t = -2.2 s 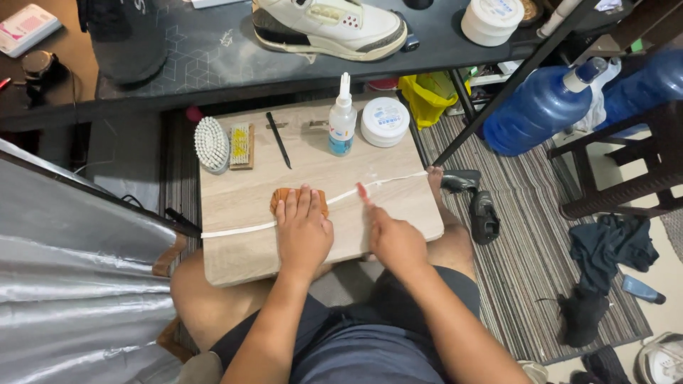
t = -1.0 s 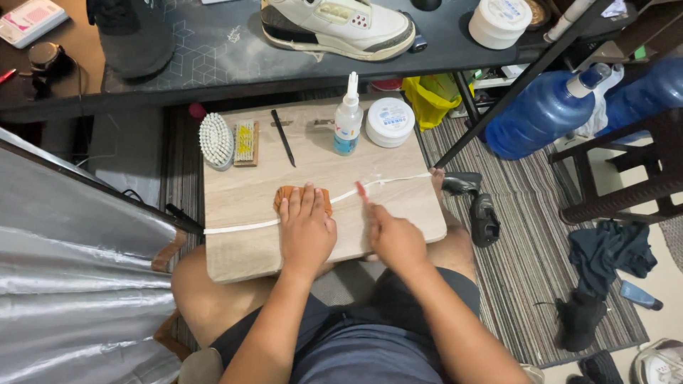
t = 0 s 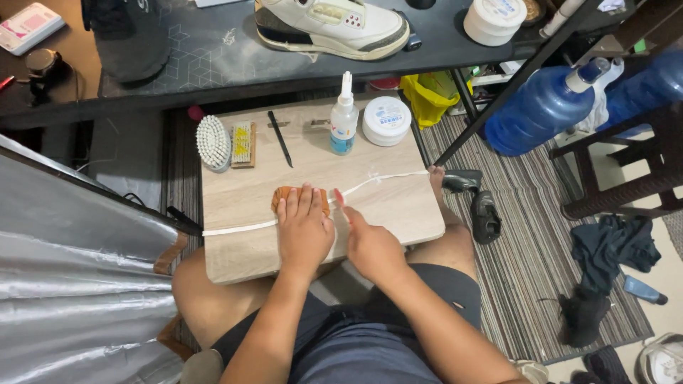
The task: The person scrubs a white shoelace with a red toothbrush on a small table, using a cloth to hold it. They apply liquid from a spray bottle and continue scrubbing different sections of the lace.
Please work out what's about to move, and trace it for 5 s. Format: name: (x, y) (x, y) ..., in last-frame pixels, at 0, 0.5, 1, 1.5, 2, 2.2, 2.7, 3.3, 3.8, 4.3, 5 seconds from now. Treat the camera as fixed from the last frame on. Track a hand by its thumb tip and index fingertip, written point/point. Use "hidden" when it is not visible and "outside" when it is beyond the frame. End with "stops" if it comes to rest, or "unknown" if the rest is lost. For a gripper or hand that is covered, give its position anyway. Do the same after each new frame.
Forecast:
red toothbrush: (343, 206) (360, 192) (356, 195) (356, 206) (355, 206) (366, 203) (369, 205) (369, 204) (368, 205) (354, 204) (362, 201)
folded orange cloth: (300, 198) (300, 199) (300, 198) (299, 198) (300, 197) (300, 198) (301, 197) (301, 197) (309, 190) (315, 193) (316, 194)
white shoelace: (332, 202) (334, 199) (334, 200) (333, 199) (334, 200) (334, 199) (334, 199) (334, 200) (338, 197) (353, 190) (346, 193)
left hand: (323, 217)/(318, 191) (324, 218)/(321, 192) (324, 218)/(321, 192) (323, 217)/(320, 191) (323, 217)/(322, 192) (324, 217)/(321, 191) (325, 218)/(322, 191) (327, 218)/(322, 190) (330, 205)/(326, 186) (340, 214)/(338, 193) (336, 211)/(331, 202)
right hand: (355, 233)/(349, 212) (365, 221)/(366, 200) (364, 225)/(364, 207) (366, 233)/(364, 219) (369, 232)/(363, 216) (378, 224)/(372, 211) (384, 226)/(376, 211) (384, 225)/(377, 213) (378, 226)/(373, 213) (365, 227)/(359, 215) (371, 224)/(367, 212)

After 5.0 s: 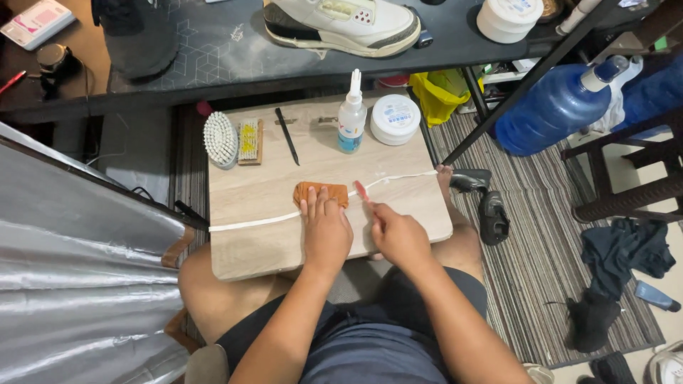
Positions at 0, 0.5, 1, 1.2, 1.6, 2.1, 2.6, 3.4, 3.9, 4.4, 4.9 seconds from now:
right hand: (376, 224)/(372, 212) (369, 225)/(365, 212) (367, 226)/(362, 214) (385, 218)/(382, 207) (374, 226)/(372, 216) (369, 229)/(366, 217) (370, 231)/(366, 218) (389, 219)/(387, 210) (381, 222)/(379, 210) (377, 224)/(375, 213) (375, 226)/(371, 215)

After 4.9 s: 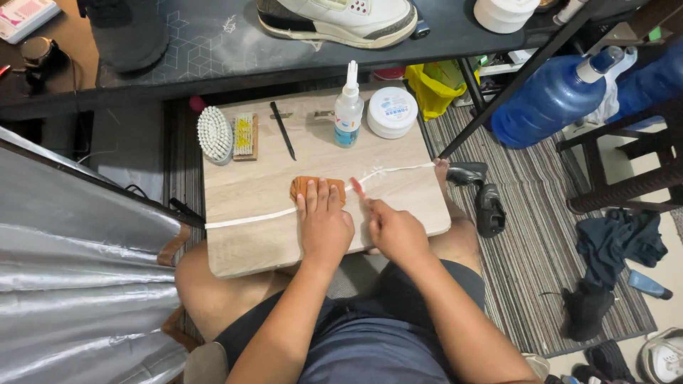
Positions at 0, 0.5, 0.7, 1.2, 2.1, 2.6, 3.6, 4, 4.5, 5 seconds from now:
red toothbrush: (363, 195) (361, 196) (380, 188) (375, 189) (359, 200) (360, 199) (374, 191) (387, 189) (381, 191) (373, 194)
right hand: (373, 221)/(369, 209) (372, 221)/(368, 210) (389, 212)/(384, 198) (384, 214)/(380, 201) (371, 225)/(366, 211) (372, 225)/(366, 209) (384, 216)/(381, 203) (395, 213)/(391, 199) (390, 217)/(390, 211) (383, 217)/(380, 209)

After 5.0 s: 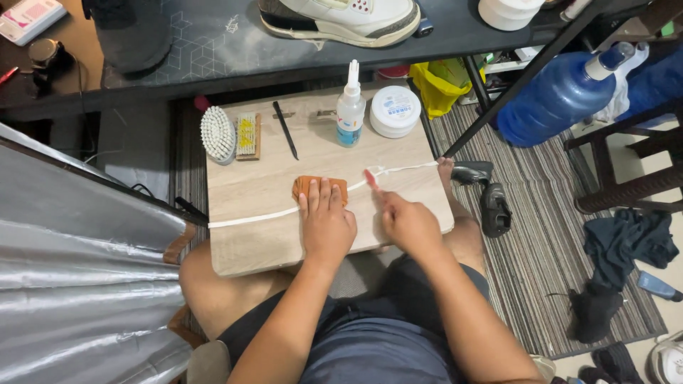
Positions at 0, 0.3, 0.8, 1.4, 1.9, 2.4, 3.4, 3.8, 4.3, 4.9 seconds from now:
red toothbrush: (376, 190) (363, 198) (364, 196) (361, 202) (366, 199) (384, 188) (395, 187) (363, 200) (382, 192) (390, 184)
right hand: (385, 213)/(383, 205) (376, 222)/(368, 208) (378, 220)/(372, 207) (372, 223)/(364, 209) (377, 221)/(367, 202) (394, 211)/(387, 193) (403, 207)/(398, 193) (375, 223)/(367, 208) (392, 216)/(385, 195) (399, 211)/(394, 193)

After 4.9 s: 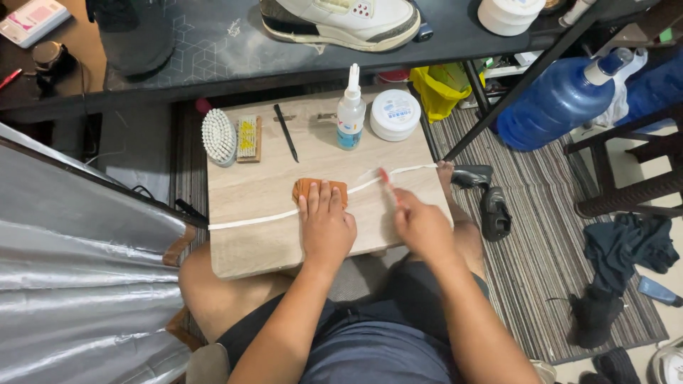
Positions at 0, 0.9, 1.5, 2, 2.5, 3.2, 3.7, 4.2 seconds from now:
red toothbrush: (391, 188) (376, 198) (369, 200) (359, 205) (367, 198) (362, 201) (393, 192) (386, 196)
right hand: (399, 215)/(394, 197) (388, 221)/(383, 206) (381, 224)/(373, 207) (375, 229)/(366, 213) (380, 224)/(374, 207) (377, 227)/(369, 209) (400, 217)/(395, 197) (395, 219)/(389, 202)

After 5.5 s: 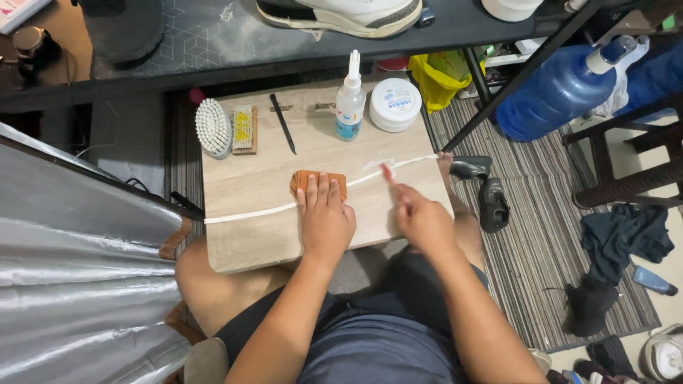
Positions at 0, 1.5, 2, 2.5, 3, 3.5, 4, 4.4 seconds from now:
red toothbrush: (393, 185) (374, 193) (396, 183) (402, 181) (390, 183) (384, 187) (376, 192) (370, 198)
right hand: (401, 206)/(396, 190) (384, 218)/(377, 198) (403, 207)/(397, 188) (409, 204)/(403, 186) (399, 205)/(393, 188) (393, 209)/(387, 191) (388, 216)/(380, 199) (383, 222)/(374, 204)

